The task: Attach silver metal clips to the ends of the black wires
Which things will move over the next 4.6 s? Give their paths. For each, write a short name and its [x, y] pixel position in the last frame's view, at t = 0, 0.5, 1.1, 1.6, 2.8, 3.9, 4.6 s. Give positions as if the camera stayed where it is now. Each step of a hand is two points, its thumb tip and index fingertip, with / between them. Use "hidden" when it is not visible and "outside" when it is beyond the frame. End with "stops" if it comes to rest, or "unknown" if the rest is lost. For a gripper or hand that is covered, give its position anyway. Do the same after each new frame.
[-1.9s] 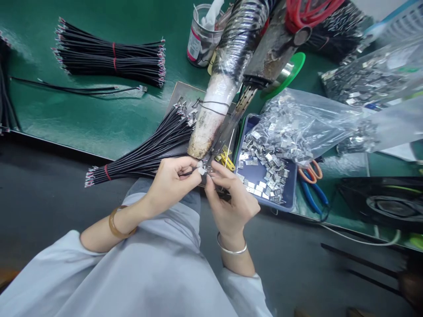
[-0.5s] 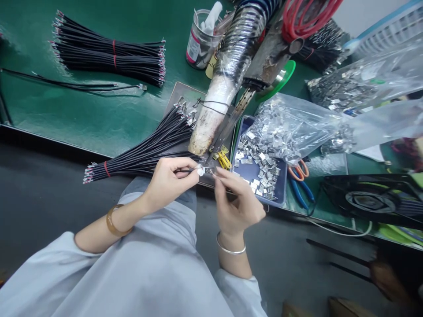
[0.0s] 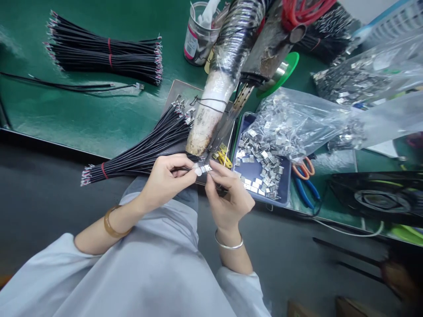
small bunch of black wires: [182, 168] [184, 167] [185, 168] [185, 169] [196, 178] [189, 186] [182, 174]
thin silver solder wire: [229, 147] hidden hidden hidden [254, 155] [223, 147] [222, 162]
silver metal clip: [206, 168] [207, 166] [207, 168] [208, 169] [208, 179] hidden hidden
left hand: [200, 171]/[200, 179] [199, 167]/[201, 173] [199, 169]/[201, 176] [198, 171]/[200, 178] [194, 177]/[198, 182] [197, 182]/[195, 191] [204, 179]/[198, 181]
right hand: [207, 174]/[208, 179] [207, 173]/[207, 177] [207, 174]/[207, 178] [205, 177]/[205, 183] [248, 173]/[248, 180] [205, 182]/[201, 186] [205, 187]/[204, 189]

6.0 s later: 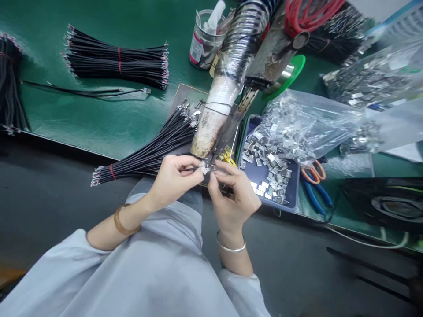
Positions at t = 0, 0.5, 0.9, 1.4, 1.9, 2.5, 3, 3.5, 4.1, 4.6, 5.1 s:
small bunch of black wires: [190, 167] [191, 169] [191, 172] [198, 187] [186, 176] [191, 175] [192, 178] [185, 184] [198, 177] [188, 178] [188, 178]
thin silver solder wire: [231, 151] [231, 155] [230, 156] [232, 161] [235, 164] [233, 149] [235, 153] [265, 145] hidden hidden [227, 154]
silver metal clip: [211, 167] [212, 169] [212, 173] [215, 188] [210, 177] [211, 168] [211, 172] hidden hidden hidden hidden
silver metal clip: hidden hidden hidden hidden hidden hidden hidden hidden hidden [216, 175] [207, 171]
left hand: [206, 171]/[209, 176] [206, 172]/[208, 177] [206, 175]/[207, 180] [206, 186]/[205, 193] [201, 177]/[200, 185] [201, 169]/[201, 177] [203, 171]/[204, 179] [199, 180]/[198, 185] [199, 175]/[201, 182] [203, 178]/[203, 182] [204, 178]/[201, 186]
right hand: [212, 174]/[211, 179] [210, 173]/[211, 179] [210, 177]/[210, 186] [220, 178]/[223, 186] [233, 185]/[240, 179] [210, 173]/[209, 178] [210, 177]/[210, 184] [277, 179]/[281, 180] [265, 162]/[264, 167] [220, 180]/[217, 182] [207, 179]/[204, 181]

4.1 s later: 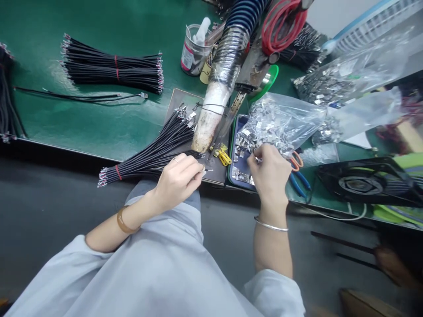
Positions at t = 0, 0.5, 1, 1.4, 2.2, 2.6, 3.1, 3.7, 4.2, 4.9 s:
small bunch of black wires: [200, 171] [191, 172] [191, 173] [193, 173] [192, 165] [192, 163] [192, 164] [194, 166] [193, 166] [197, 170]
thin silver solder wire: hidden hidden [224, 149] [224, 149] [232, 151] [230, 149] [228, 145] [230, 143] [228, 143] [224, 149]
left hand: [201, 169]/[203, 175] [205, 172]/[205, 175] [205, 172]/[204, 179] [209, 176]/[207, 180] [207, 167]/[206, 172] [207, 164]/[208, 168] [207, 165]/[208, 170] [205, 167]/[204, 172] [205, 166]/[205, 171] [202, 168]/[207, 172]
right hand: [255, 155]/[255, 159] [220, 172]/[218, 174] [208, 173]/[206, 174] [223, 176]/[218, 176] [211, 175]/[210, 182] [211, 171]/[209, 174] [212, 169]/[213, 173] [211, 169]/[212, 175] [212, 168]/[212, 173] [215, 168]/[214, 171]

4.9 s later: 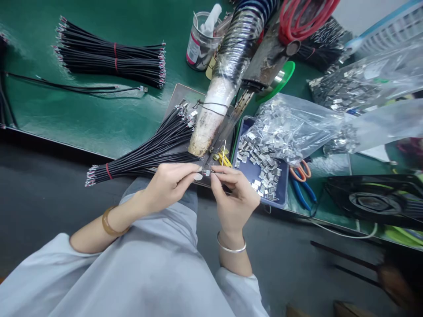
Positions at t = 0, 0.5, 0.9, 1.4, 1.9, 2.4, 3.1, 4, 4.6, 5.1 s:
small bunch of black wires: [192, 174] [187, 171] [187, 169] [190, 181] [184, 182] [186, 173] [188, 168] [190, 169] [178, 172] [194, 173]
thin silver solder wire: [223, 153] [221, 153] [224, 150] [226, 147] [215, 163] [228, 157] [226, 149] [232, 152] [253, 136] hidden
left hand: [197, 173]/[203, 177] [200, 171]/[204, 175] [200, 168]/[204, 173] [199, 179]/[202, 184] [197, 182]/[196, 189] [202, 174]/[198, 181] [203, 169]/[202, 174] [204, 172]/[202, 178] [190, 168]/[192, 175] [194, 173]/[198, 180]
right hand: [212, 173]/[210, 177] [208, 173]/[207, 178] [207, 173]/[206, 180] [212, 171]/[213, 178] [205, 179]/[201, 185] [226, 181]/[231, 178] [207, 172]/[207, 178] [209, 176]/[208, 186] [260, 168]/[264, 171] [247, 168]/[253, 172]

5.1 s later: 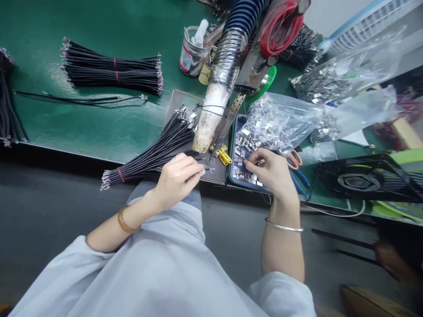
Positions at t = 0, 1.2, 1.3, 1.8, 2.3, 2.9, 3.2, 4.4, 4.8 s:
small bunch of black wires: [200, 169] [195, 175] [195, 176] [192, 175] [194, 171] [194, 164] [193, 163] [194, 163] [198, 168]
thin silver solder wire: hidden [221, 154] [221, 154] [220, 155] [225, 158] [230, 151] [230, 146] [229, 146] [228, 153]
silver metal clip: [245, 162] [211, 172] [211, 172] [208, 173] [212, 173] [214, 161] [211, 160] [213, 162] [216, 167]
left hand: [200, 169]/[204, 175] [207, 177]/[206, 183] [207, 177]/[205, 184] [207, 177]/[203, 183] [207, 175]/[206, 180] [207, 166]/[210, 170] [208, 163]/[210, 168] [209, 166]/[212, 170] [209, 171]/[208, 174]
right hand: [246, 161]/[251, 164] [214, 176]/[207, 175] [214, 177]/[207, 176] [209, 176]/[207, 177] [215, 177]/[213, 177] [214, 172]/[211, 179] [213, 171]/[211, 177] [213, 171]/[214, 175] [218, 171]/[217, 173]

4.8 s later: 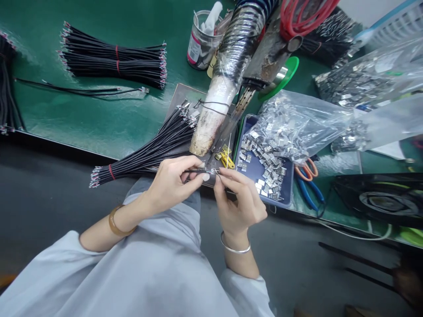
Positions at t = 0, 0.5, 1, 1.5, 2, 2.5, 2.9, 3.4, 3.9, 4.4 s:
small bunch of black wires: [194, 171] [189, 172] [189, 171] [187, 181] [190, 173] [190, 171] [190, 172] [189, 173] [190, 174] [188, 188]
thin silver solder wire: [228, 158] [224, 154] [230, 153] [223, 159] [231, 154] [230, 149] [231, 150] [233, 152] [237, 155] [279, 181]
silver metal clip: [213, 172] [210, 169] [210, 170] [209, 178] [211, 169] [210, 165] [209, 165] [209, 167] [210, 168] [208, 189]
left hand: [205, 175]/[205, 179] [204, 173]/[207, 178] [203, 170]/[206, 177] [201, 180]/[202, 188] [200, 171]/[203, 179] [201, 165]/[207, 171] [200, 166]/[206, 172] [201, 168]/[203, 177] [202, 168]/[203, 177] [200, 188]/[200, 196]
right hand: [216, 176]/[214, 180] [211, 174]/[209, 179] [209, 178]/[209, 183] [213, 176]/[210, 181] [213, 177]/[212, 180] [210, 171]/[209, 175] [209, 172]/[207, 178] [209, 175]/[207, 183] [208, 176]/[207, 184] [287, 196]/[308, 191]

